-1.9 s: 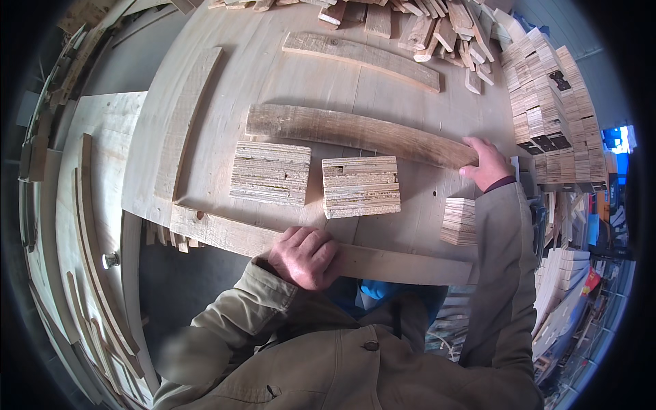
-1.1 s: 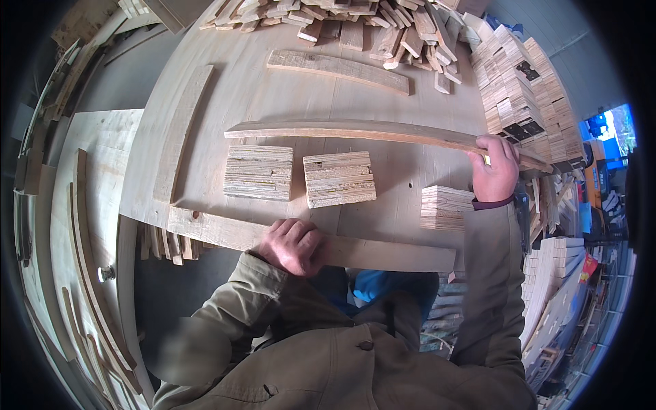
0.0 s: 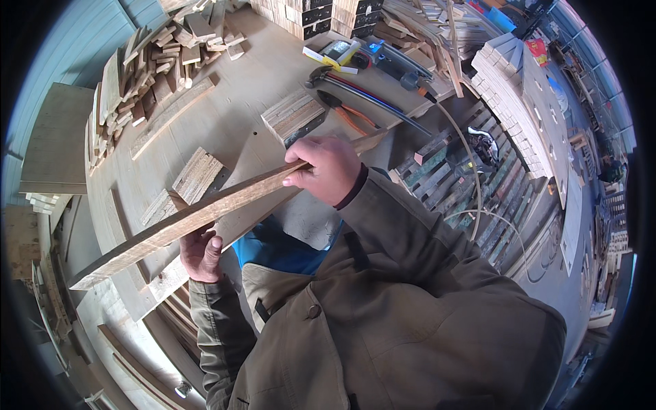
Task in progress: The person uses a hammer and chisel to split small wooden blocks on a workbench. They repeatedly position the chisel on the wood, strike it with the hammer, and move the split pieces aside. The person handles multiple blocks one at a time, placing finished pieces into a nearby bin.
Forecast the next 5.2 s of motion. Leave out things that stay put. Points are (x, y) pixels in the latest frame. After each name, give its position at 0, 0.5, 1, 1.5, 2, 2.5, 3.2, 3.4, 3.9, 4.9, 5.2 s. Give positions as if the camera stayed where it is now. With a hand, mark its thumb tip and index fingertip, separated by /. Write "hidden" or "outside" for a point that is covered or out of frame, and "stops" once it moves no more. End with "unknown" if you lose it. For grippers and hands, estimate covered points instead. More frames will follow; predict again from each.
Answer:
long wooden slat: (236, 197) (206, 250) (160, 192) (226, 199) (235, 219) (236, 215) stops
orange-handled pliers: (345, 111) (345, 111) (345, 111) (345, 111) (345, 111) (340, 108) (371, 141) (370, 142) (346, 180) (341, 175) (340, 175)
left hand: (216, 240)/(194, 213) (196, 265)/(163, 205) (197, 225)/(184, 191) (220, 235)/(215, 219) (220, 241)/(217, 228) (227, 229)/(220, 225) (227, 227)/(218, 223) (228, 227)/(219, 222) (226, 228)/(218, 221) (234, 223)/(218, 223) (228, 228)/(217, 223)
right hand: (288, 181)/(294, 161) (253, 240)/(251, 218) (314, 171)/(316, 157) (360, 151)/(366, 136) (357, 143)/(362, 114) (352, 132)/(357, 112) (366, 159)/(369, 160) (369, 176)/(371, 167) (369, 210)/(357, 203) (362, 205)/(352, 198) (361, 207)/(352, 200)

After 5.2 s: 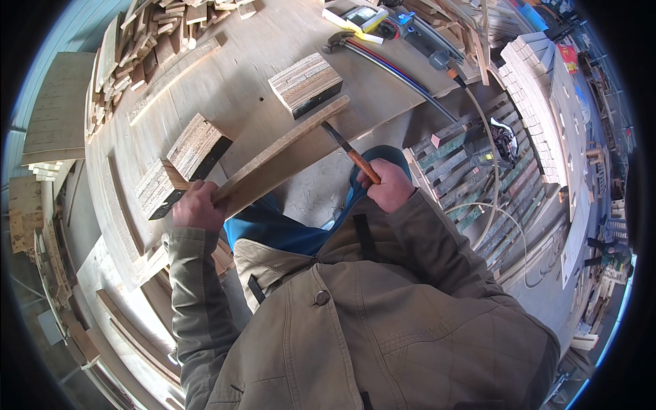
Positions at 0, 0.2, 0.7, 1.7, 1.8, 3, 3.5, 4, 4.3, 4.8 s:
right hand: (372, 190)/(363, 181) (372, 190)/(363, 181) (371, 191)/(362, 182) (371, 191)/(362, 182) (371, 191)/(362, 182) (367, 192)/(361, 183) (355, 187)/(358, 174) (346, 188)/(351, 185) (347, 192)/(352, 187) (348, 192)/(355, 192)

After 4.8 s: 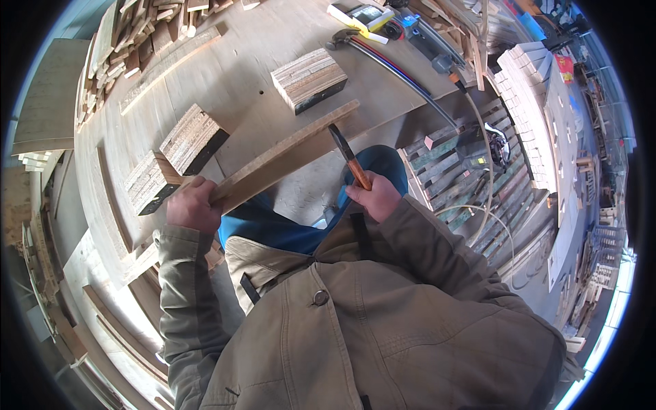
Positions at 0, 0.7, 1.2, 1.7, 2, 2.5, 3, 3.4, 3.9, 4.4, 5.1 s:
orange-handled pliers: (353, 162) (350, 166) (327, 167) (337, 164) (345, 162) (351, 161) (344, 162) (325, 165) (341, 162) (359, 156) (350, 160)
right hand: (345, 191)/(352, 192) (337, 195)/(343, 199) (302, 190)/(307, 196) (321, 193)/(328, 195) (336, 191)/(342, 188) (344, 189)/(349, 186) (332, 191)/(340, 193) (305, 191)/(310, 195) (330, 192)/(339, 189) (363, 186)/(373, 178) (343, 183)/(338, 188)

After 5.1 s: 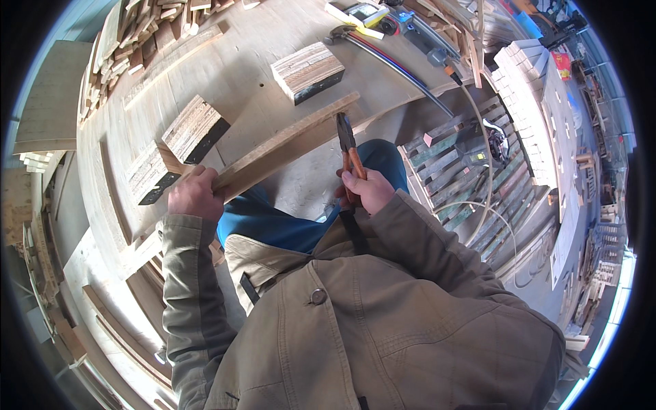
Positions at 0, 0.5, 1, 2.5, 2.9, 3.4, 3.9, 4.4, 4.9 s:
orange-handled pliers: (350, 151) (337, 152) (330, 147) (330, 148) (333, 148) (339, 152) (344, 157) (345, 164) (341, 169)
right hand: (342, 173)/(338, 179) (320, 175)/(317, 178) (310, 168)/(305, 169) (300, 179)/(309, 171) (308, 187)/(315, 174) (323, 193)/(325, 182) (341, 193)/(345, 181) (357, 186)/(357, 174) (357, 186)/(355, 174)

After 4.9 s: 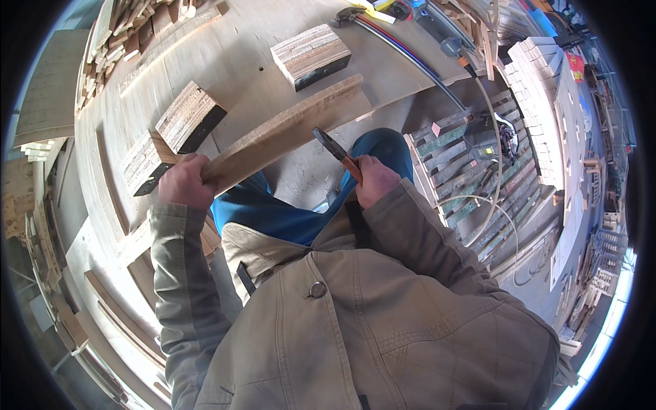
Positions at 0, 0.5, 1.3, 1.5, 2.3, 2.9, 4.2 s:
orange-handled pliers: (344, 159) (345, 155) (395, 98) (388, 80) (374, 62) stops
right hand: (361, 177)/(359, 164) (366, 170)/(363, 145) (399, 125)/(406, 106) (394, 104)/(410, 83) (375, 92)/(395, 67) (338, 108)/(354, 82) (351, 108)/(368, 78)

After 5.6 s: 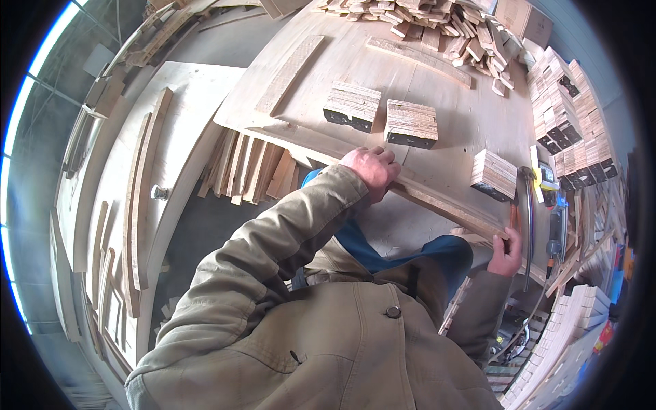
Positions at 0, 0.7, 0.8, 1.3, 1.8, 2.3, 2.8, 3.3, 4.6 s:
long wooden slat: (395, 181) (388, 173) (390, 173) (247, 110) (229, 176) (224, 141) (219, 157) hidden hidden
left hand: (386, 182)/(388, 174) (270, 142)/(278, 127) (268, 143)/(277, 129) (239, 212)/(233, 206) (243, 245)/(239, 246) (217, 196)/(200, 188) (282, 265)/(277, 260) (266, 208)/(264, 203) (399, 176)/(402, 156)
right hand: (496, 237)/(506, 228) (516, 250)/(528, 238) (522, 249)/(535, 237) (494, 221)/(503, 207) (459, 233)/(465, 222) (454, 235)/(461, 223) (454, 232)/(460, 220) (456, 245)/(465, 236) (496, 213)/(523, 196)

